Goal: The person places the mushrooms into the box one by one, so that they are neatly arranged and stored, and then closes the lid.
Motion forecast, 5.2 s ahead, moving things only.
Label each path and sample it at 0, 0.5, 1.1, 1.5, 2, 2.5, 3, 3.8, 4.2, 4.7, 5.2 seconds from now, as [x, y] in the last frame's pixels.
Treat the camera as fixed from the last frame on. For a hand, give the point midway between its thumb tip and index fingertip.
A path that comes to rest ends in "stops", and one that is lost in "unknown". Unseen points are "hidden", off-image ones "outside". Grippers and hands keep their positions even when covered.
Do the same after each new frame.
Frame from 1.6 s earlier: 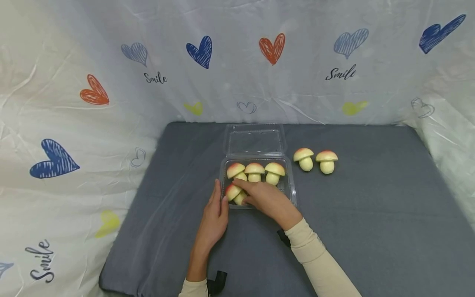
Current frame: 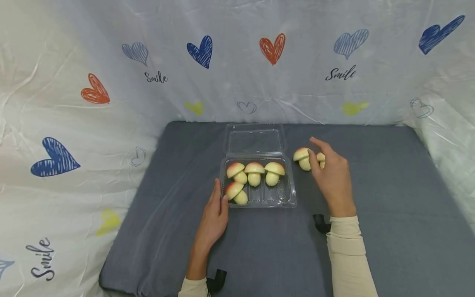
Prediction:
cream mushroom with red-tinted cap: [322, 159] [322, 159] [322, 159] [326, 161] [328, 161] [329, 160] [320, 155] [294, 160] [281, 167] [265, 179] [258, 186]
right hand: [309, 146] [326, 150] [324, 160] [326, 160] [330, 160] [332, 158] [322, 154] [298, 161] [285, 168] [268, 181] [258, 188]

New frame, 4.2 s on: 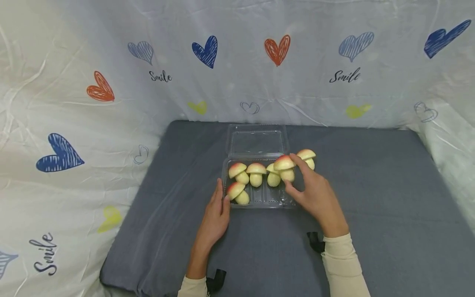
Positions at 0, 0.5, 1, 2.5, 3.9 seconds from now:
cream mushroom with red-tinted cap: [285, 167] [268, 180] [260, 186] [256, 190] [260, 195]
right hand: [288, 169] [270, 182] [260, 188] [257, 191] [261, 194]

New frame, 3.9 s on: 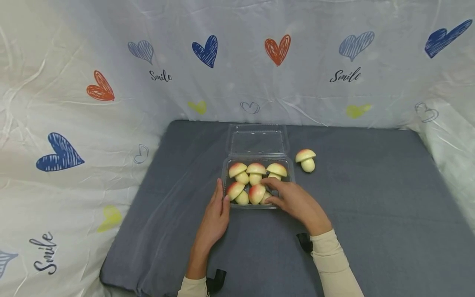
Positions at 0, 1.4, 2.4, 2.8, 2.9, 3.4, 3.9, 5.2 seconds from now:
cream mushroom with red-tinted cap: [306, 160] [306, 160] [306, 159] [306, 160] [307, 159] [309, 157] [299, 157] [278, 184]
right hand: [261, 194] [305, 156] [304, 156] [304, 158] [305, 158] [308, 156] [297, 157] [276, 186]

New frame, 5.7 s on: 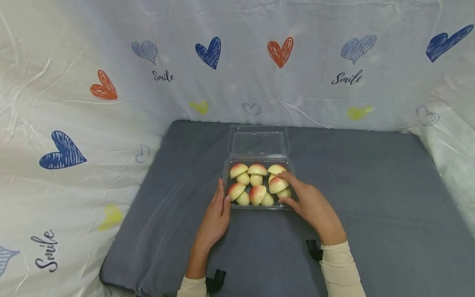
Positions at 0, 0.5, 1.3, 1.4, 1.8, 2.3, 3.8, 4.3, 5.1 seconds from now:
right hand: [277, 189] [277, 191] [278, 192] [278, 192] [279, 192] [280, 190] [294, 143] [289, 144] [290, 138]

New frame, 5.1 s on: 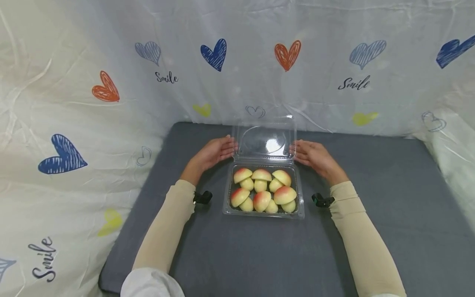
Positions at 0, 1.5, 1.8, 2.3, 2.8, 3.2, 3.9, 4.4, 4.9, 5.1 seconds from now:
clear plastic box's hinged lid: [264, 139] [267, 136] [268, 140] [267, 150] [266, 166] [265, 178] [264, 185] stops
left hand: [231, 138] [227, 126] [226, 129] [228, 141] [229, 158] [227, 169] [227, 178] [225, 191] [225, 209] [226, 209]
right hand: [295, 142] [305, 133] [306, 135] [308, 147] [303, 166] [303, 179] [302, 188] [301, 193] [300, 210] [300, 218]

